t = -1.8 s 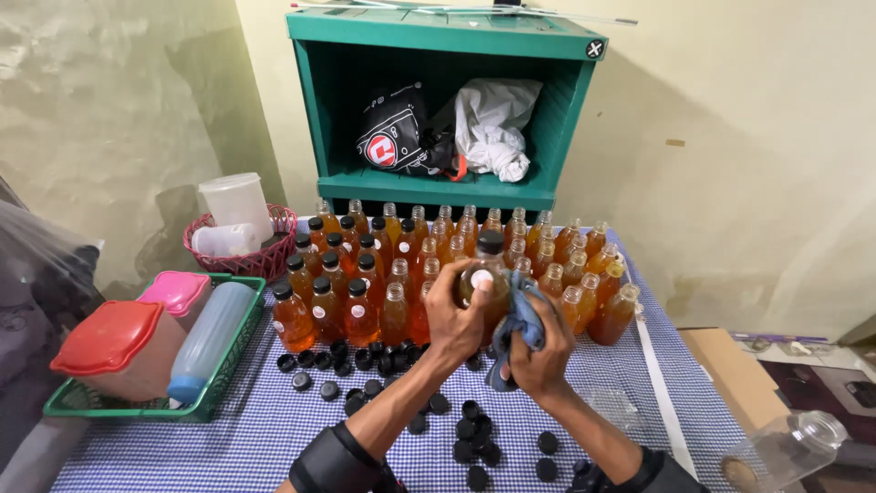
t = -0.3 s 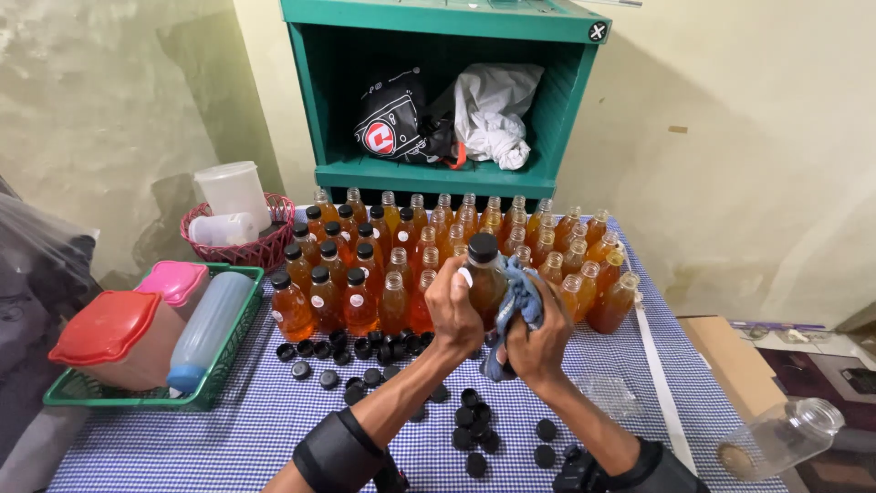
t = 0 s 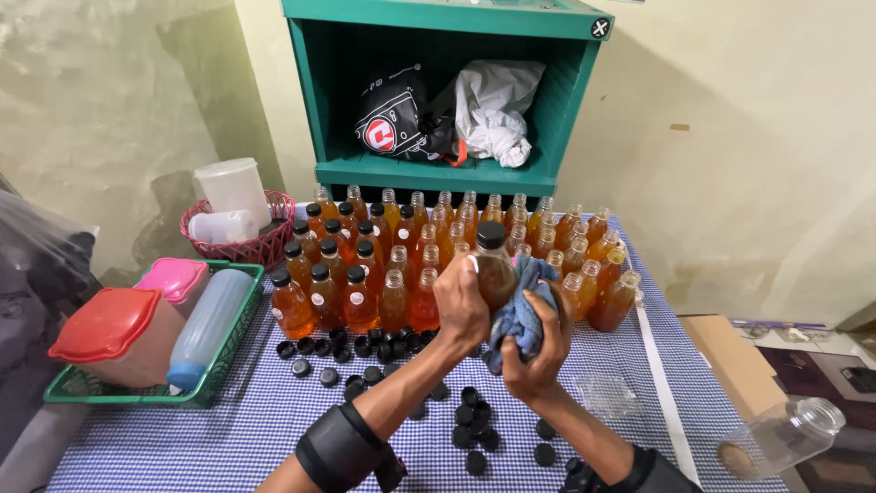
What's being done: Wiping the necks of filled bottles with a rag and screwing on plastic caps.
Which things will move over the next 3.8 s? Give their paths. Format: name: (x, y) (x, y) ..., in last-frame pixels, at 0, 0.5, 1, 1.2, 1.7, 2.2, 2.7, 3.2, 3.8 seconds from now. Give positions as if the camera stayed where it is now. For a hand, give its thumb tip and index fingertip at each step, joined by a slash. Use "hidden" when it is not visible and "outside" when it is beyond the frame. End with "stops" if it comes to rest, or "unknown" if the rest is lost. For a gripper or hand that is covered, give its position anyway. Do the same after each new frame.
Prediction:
capped amber bottle with round white sticker: (491, 275) (504, 301) (494, 290) (489, 281) (494, 289) (489, 292) (488, 284) (472, 270) (486, 285)
blue rag: (523, 315) (540, 295) (531, 299) (535, 298) (536, 283) (532, 294) (536, 302) (521, 297) (524, 299)
left hand: (467, 263)/(491, 262) (483, 290)/(502, 288) (467, 277)/(485, 272) (459, 267)/(489, 270) (476, 280)/(493, 277) (520, 295)/(483, 269) (493, 276)/(496, 267) (480, 267)/(459, 252) (488, 294)/(478, 262)
right hand: (510, 332)/(530, 294) (531, 296)/(538, 276) (524, 305)/(535, 288) (512, 314)/(531, 302) (518, 298)/(535, 283) (521, 315)/(531, 292) (511, 326)/(532, 318) (490, 330)/(510, 316) (496, 320)/(505, 300)

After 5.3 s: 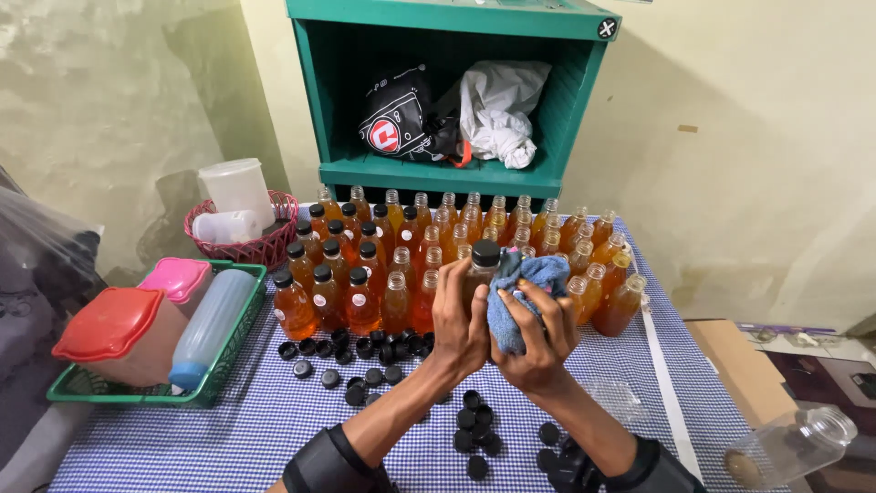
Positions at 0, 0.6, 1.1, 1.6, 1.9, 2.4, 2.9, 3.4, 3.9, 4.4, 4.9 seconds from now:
capped amber bottle with round white sticker: (479, 283) (474, 275) (476, 274) (466, 285) (464, 281) (474, 297) (476, 298) (496, 296) (499, 279) (490, 275) (491, 286)
blue rag: (521, 294) (516, 313) (518, 309) (511, 298) (512, 300) (513, 303) (512, 314) (522, 322) (528, 295) (532, 290) (534, 279)
left hand: (483, 285)/(473, 256) (500, 276)/(467, 243) (470, 265)/(467, 244) (474, 279)/(468, 259) (472, 275)/(463, 254) (469, 288)/(480, 266) (462, 282)/(482, 260) (491, 281)/(486, 255) (498, 287)/(478, 239) (471, 267)/(486, 244) (500, 292)/(490, 257)
right hand: (491, 315)/(506, 292) (489, 334)/(515, 311) (478, 339)/(516, 309) (485, 320)/(497, 299) (489, 322)/(503, 298) (505, 305)/(513, 282) (473, 343)/(514, 283) (470, 344)/(524, 284) (482, 317)/(536, 271) (507, 323)/(529, 294) (517, 298)/(531, 270)

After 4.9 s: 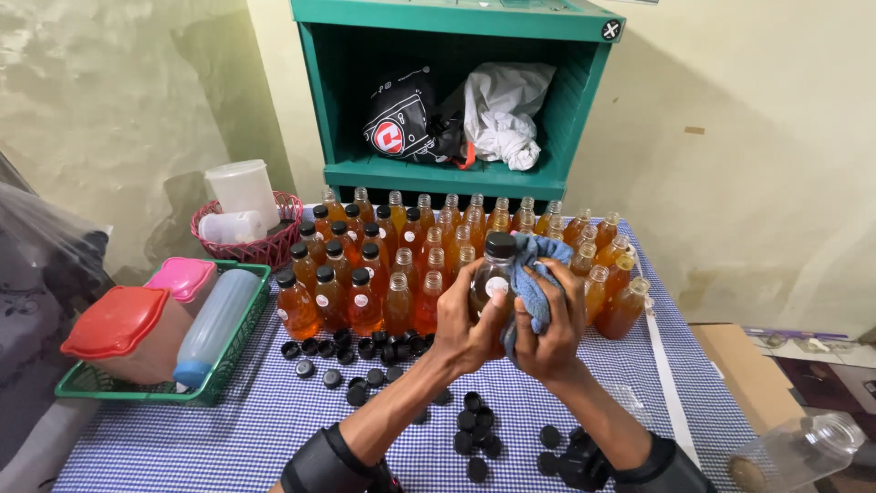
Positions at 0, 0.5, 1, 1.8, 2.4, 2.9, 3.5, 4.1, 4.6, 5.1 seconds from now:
capped amber bottle with round white sticker: (493, 288) (487, 270) (485, 286) (491, 289) (480, 294) (492, 301) (490, 291) (495, 301) (497, 304) (514, 331)
blue rag: (535, 281) (528, 302) (526, 285) (525, 312) (529, 296) (531, 299) (526, 308) (541, 306) (532, 319) (552, 298)
left hand: (502, 293)/(492, 259) (493, 273)/(479, 245) (493, 294)/(484, 260) (490, 293)/(478, 266) (465, 297)/(487, 279) (479, 302)/(486, 280) (516, 299)/(481, 269) (515, 314)/(497, 290) (517, 318)/(491, 287) (526, 358)/(515, 321)
right hand: (519, 299)/(532, 272) (502, 329)/(517, 310) (511, 299)/(520, 270) (521, 307)/(532, 279) (490, 330)/(506, 303) (521, 300)/(529, 278) (517, 306)/(527, 292) (521, 327)/(534, 305) (526, 334)/(537, 318) (557, 327)/(550, 295)

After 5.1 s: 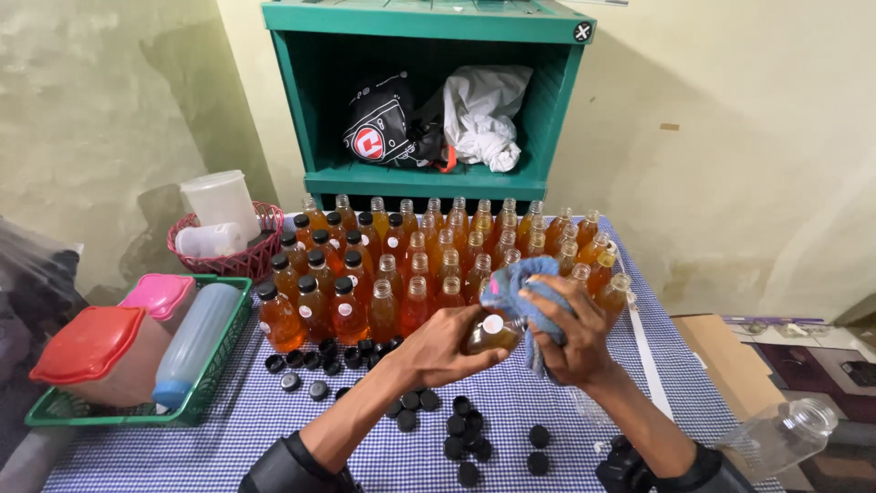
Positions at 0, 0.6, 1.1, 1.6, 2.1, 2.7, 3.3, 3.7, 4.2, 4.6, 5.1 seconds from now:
capped amber bottle with round white sticker: (493, 330) (491, 334) (485, 337) (481, 332) (425, 293) (383, 250) (380, 208) (383, 210) (395, 227) (398, 234) (398, 234)
blue rag: (527, 296) (518, 317) (515, 319) (516, 312) (540, 353) (545, 368) stops
left hand: (504, 356)/(494, 320) (505, 358)/(475, 310) (500, 363)/(478, 328) (500, 354)/(477, 302) (442, 293)/(423, 268) (395, 244)/(374, 228) (392, 193)/(374, 166) (386, 184)/(373, 167) (402, 212)/(391, 192) (401, 223)/(383, 222) (398, 241)/(385, 227)
right hand: (533, 324)/(526, 292) (524, 301)/(529, 296) (517, 308)/(522, 301) (521, 291)/(526, 280) (516, 326)/(528, 309) (523, 375)/(521, 329) (531, 399)/(523, 336) stops

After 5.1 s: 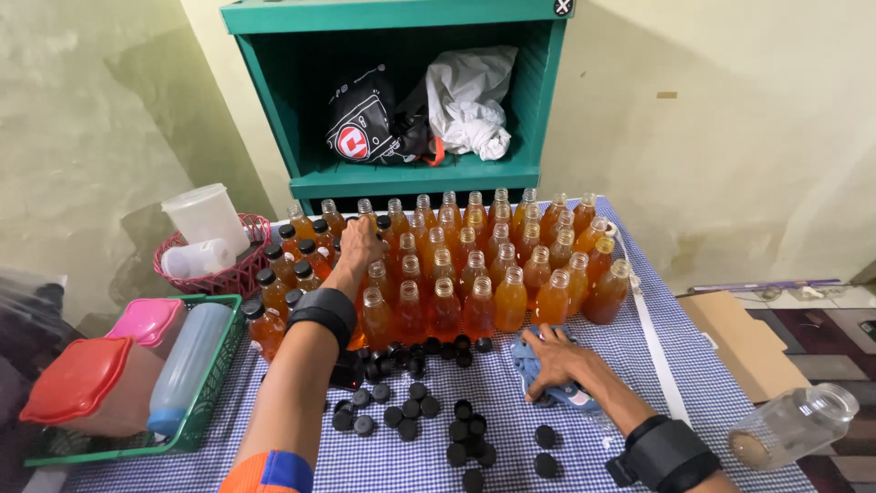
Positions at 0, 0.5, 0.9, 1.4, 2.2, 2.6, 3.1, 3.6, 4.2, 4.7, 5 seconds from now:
clear bottle of orange drink: (379, 282) (379, 282) (379, 282) (379, 275) (406, 301) (440, 357) (450, 364) (448, 371) stops
black plastic screw cap: (483, 345) (483, 345) (483, 345) (483, 345) (483, 345) (483, 345) (483, 345) (482, 345) (484, 347) (459, 325) (448, 340)
left hand: (387, 244)/(373, 230) (389, 228)/(365, 226) (381, 270)/(377, 260) (372, 259)/(367, 256) (397, 269)/(396, 267) (435, 330)/(435, 327) (447, 339)/(444, 331) (420, 393)/(416, 344) (405, 428)/(412, 354) stops
right hand: (533, 402)/(522, 335) (538, 405)/(520, 335) (535, 404)/(521, 332) (536, 406)/(521, 333) (534, 404)/(521, 329) (535, 404)/(520, 329) (521, 391)/(520, 330) (498, 356)/(475, 333) (487, 356)/(472, 332) (468, 339)/(451, 318) (462, 345)/(436, 332)

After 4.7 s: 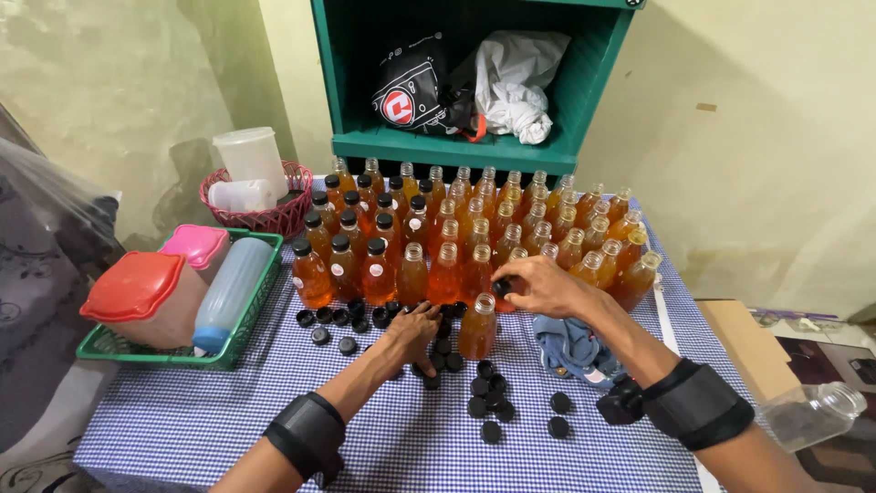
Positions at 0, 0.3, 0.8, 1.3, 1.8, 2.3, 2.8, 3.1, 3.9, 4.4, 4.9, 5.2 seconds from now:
blue rag: (572, 348) (572, 348) (572, 348) (572, 348) (572, 348) (572, 348) (572, 348) (572, 348) (571, 337) (547, 307) (540, 267) (553, 251)
clear bottle of orange drink: (478, 330) (478, 330) (478, 330) (478, 330) (478, 330) (478, 330) (478, 330) (478, 330) (490, 327) (487, 310) (503, 267) (515, 257)
black plastic screw cap: (502, 286) (488, 299) (488, 297) (486, 300) (486, 300) (486, 301) (487, 299) (490, 300) (495, 298) (493, 276) (505, 229) (519, 222)
left hand: (430, 378)/(439, 316) (430, 376)/(439, 311) (429, 375)/(439, 310) (429, 376)/(438, 314) (431, 377)/(435, 322) (429, 378)/(436, 314) (431, 378)/(436, 309) (436, 380)/(439, 310) (503, 325)/(484, 300) (498, 298)/(486, 285) (507, 250)/(505, 239) (527, 253)/(509, 234)
right hand: (510, 299)/(497, 278) (503, 304)/(479, 291) (493, 304)/(495, 292) (494, 303)/(495, 291) (500, 304)/(490, 293) (494, 307)/(483, 291) (495, 307)/(485, 290) (499, 315)/(486, 293) (550, 359)/(552, 307) (551, 327)/(545, 289) (533, 291)/(543, 252) (542, 275)/(556, 234)

